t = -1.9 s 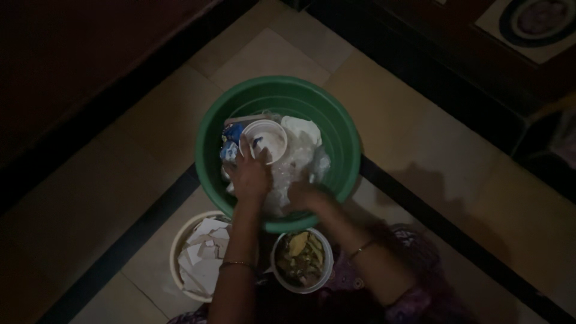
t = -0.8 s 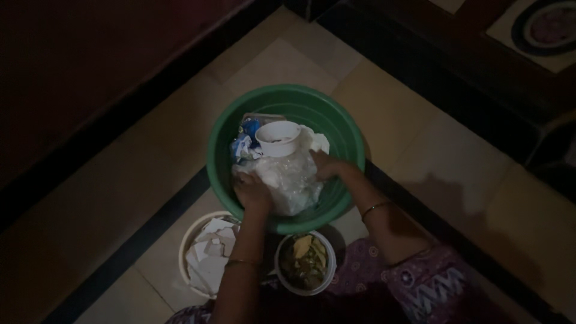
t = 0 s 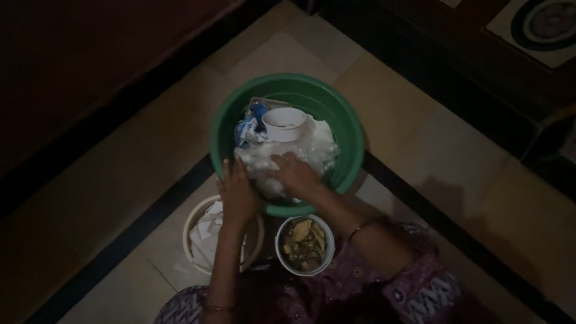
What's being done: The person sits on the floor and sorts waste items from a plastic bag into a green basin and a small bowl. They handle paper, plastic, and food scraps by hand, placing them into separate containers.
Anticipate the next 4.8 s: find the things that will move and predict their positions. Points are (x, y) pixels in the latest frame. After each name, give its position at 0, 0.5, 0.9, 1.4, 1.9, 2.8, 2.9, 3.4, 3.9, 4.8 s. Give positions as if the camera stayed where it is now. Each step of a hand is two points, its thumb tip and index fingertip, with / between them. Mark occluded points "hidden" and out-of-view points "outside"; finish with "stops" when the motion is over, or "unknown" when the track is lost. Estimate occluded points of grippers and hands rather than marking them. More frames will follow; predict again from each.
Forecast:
green plastic basin: (287, 145) (287, 144) (284, 143) (284, 143) (286, 137) (286, 138) (286, 138) (285, 137) stops
white plastic cup: (284, 124) (303, 109) (311, 102) (306, 94) stops
large clear plastic bag: (290, 157) (303, 136) (301, 130) (305, 124) (308, 123) (312, 128) stops
blue and white salt packet: (251, 125) (261, 114) (269, 108) (269, 108) (269, 108) (257, 113) (261, 109) (250, 116) stops
small crumpled clear plastic wrap: hidden (266, 167) (262, 152) (270, 147) (251, 140) (271, 121) (273, 119) (255, 132) stops
purple wrapper: hidden (262, 144) (260, 145) (265, 156) (270, 170) (268, 170) stops
left hand: (257, 190)/(236, 157) (253, 191)/(251, 182) (276, 167)/(275, 165) (253, 143)/(256, 137) (238, 154)/(241, 134) (277, 141)/(292, 122) (266, 150)/(276, 129) (245, 161)/(237, 139) (250, 161)/(240, 136) (245, 158)/(239, 131)
right hand: (284, 182)/(266, 169) (312, 147)/(310, 140) (318, 145)/(313, 137) (323, 144)/(321, 130) (329, 152)/(327, 143) (283, 173)/(279, 170) (281, 166)/(277, 161) (287, 149)/(281, 147) (282, 159)/(280, 153) (319, 208)/(314, 200)

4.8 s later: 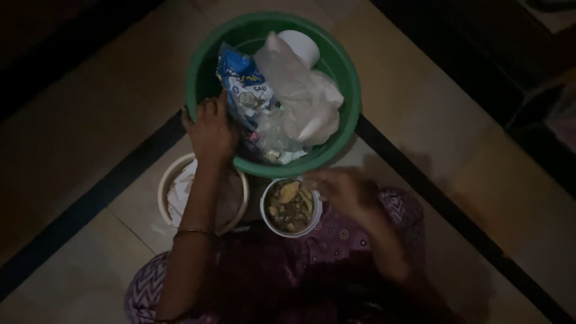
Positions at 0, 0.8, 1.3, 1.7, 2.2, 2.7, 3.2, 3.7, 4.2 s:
white plastic cup: (299, 49) (299, 49) (299, 49) (299, 49) (275, 51) (288, 54) stops
large clear plastic bag: (301, 95) (296, 106) (309, 102) (309, 102) (290, 105) (282, 96) (283, 105) (280, 105) (279, 115)
blue and white salt packet: (245, 85) (245, 85) (270, 83) (270, 93) (255, 88) (233, 86) stops
small crumpled clear plastic wrap: (242, 88) (242, 88) (240, 122) (241, 133) hidden hidden hidden hidden hidden
crumpled white paper: hidden hidden hidden hidden (312, 83) (312, 83) (310, 92) (315, 82) (286, 65)
purple wrapper: (252, 140) (248, 113) (246, 97) (248, 103) (242, 102) hidden hidden hidden hidden
left hand: (230, 122)/(222, 89) (240, 117)/(213, 86) (280, 119)/(271, 96) (282, 131)/(284, 105) (268, 119)/(261, 102) (277, 130)/(273, 113) (273, 132)/(267, 116) (272, 133)/(265, 119) (270, 133)/(259, 110)
right hand: (312, 179)/(306, 171) (268, 158)/(263, 151) (278, 160)/(275, 158) (312, 143)/(304, 140) (284, 129)/(289, 102) (256, 145)/(261, 115) (309, 116)/(313, 94) (309, 109)/(316, 95) (283, 126)/(277, 104)

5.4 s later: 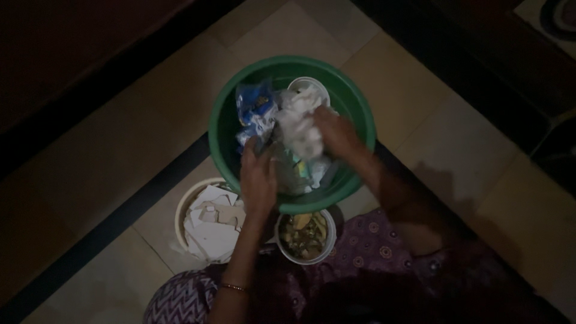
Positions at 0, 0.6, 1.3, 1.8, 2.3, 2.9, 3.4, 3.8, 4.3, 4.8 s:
white plastic cup: (309, 95) (309, 95) (309, 95) (309, 95) (309, 95) (309, 95) (309, 95) (309, 95) (309, 95) (296, 101)
large clear plastic bag: (301, 131) (310, 137) (316, 126) (316, 126) (317, 111) (320, 120) (320, 120) (320, 120) (320, 120) (317, 143)
blue and white salt packet: (256, 111) (242, 105) stops
small crumpled clear plastic wrap: hidden (268, 148) (266, 149) (262, 148) (245, 149) (241, 142) (242, 148) (240, 144) (239, 140) (239, 136)
mint green bottle: (301, 167) (301, 167) (301, 167) (287, 160) (274, 145) (268, 143) (268, 144) (267, 142) (268, 142) (265, 146)
left hand: (271, 163)/(273, 144) (273, 172)/(260, 150) (268, 171)/(264, 147) (270, 165)/(259, 144) (277, 170)/(275, 158) (268, 169)/(268, 158) (270, 168)/(265, 157) (268, 168)/(262, 146) (273, 168)/(266, 141) (268, 160)/(240, 136)
right hand: (314, 128)/(307, 118) (324, 134)/(325, 120) (315, 173)/(307, 168) (307, 158)/(303, 154) (304, 143)/(297, 136) (305, 183)/(302, 181) (308, 168)/(305, 167) (309, 155)/(298, 147) (309, 170)/(291, 155) (285, 145)/(287, 115)

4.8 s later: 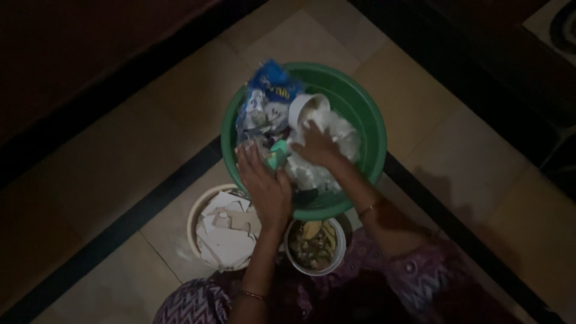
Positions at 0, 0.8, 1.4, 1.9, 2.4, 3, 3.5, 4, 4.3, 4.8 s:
white plastic cup: (309, 112) (319, 142) stops
large clear plastic bag: (326, 153) (331, 174) (331, 174) (331, 174) (317, 168) (325, 164) (316, 168) stops
blue and white salt packet: (269, 99) (278, 111) (303, 110) (312, 118) stops
mint green bottle: (277, 155) (276, 155) (274, 152) (278, 151) (281, 153) (275, 159) (269, 157) (264, 169) stops
crumpled white paper: (317, 120) (316, 138) (315, 150) (315, 150) (324, 159) (328, 171) stops
left hand: (278, 169)/(252, 144) (289, 177)/(281, 147) (291, 174)/(278, 145) (288, 169)/(269, 141) (291, 174)/(272, 143) (272, 174)/(244, 150) (267, 171)/(259, 149) (273, 226)/(241, 208) (277, 235)/(252, 211) (258, 242)/(260, 214)
right hand: (294, 155)/(296, 125) (290, 123)/(284, 105) (320, 135)/(316, 121) (363, 140)/(366, 128) (327, 177)/(322, 168) (308, 190)/(296, 168) (318, 187)/(307, 177) (292, 273)/(290, 227) (298, 266)/(291, 232) (301, 262)/(299, 223)

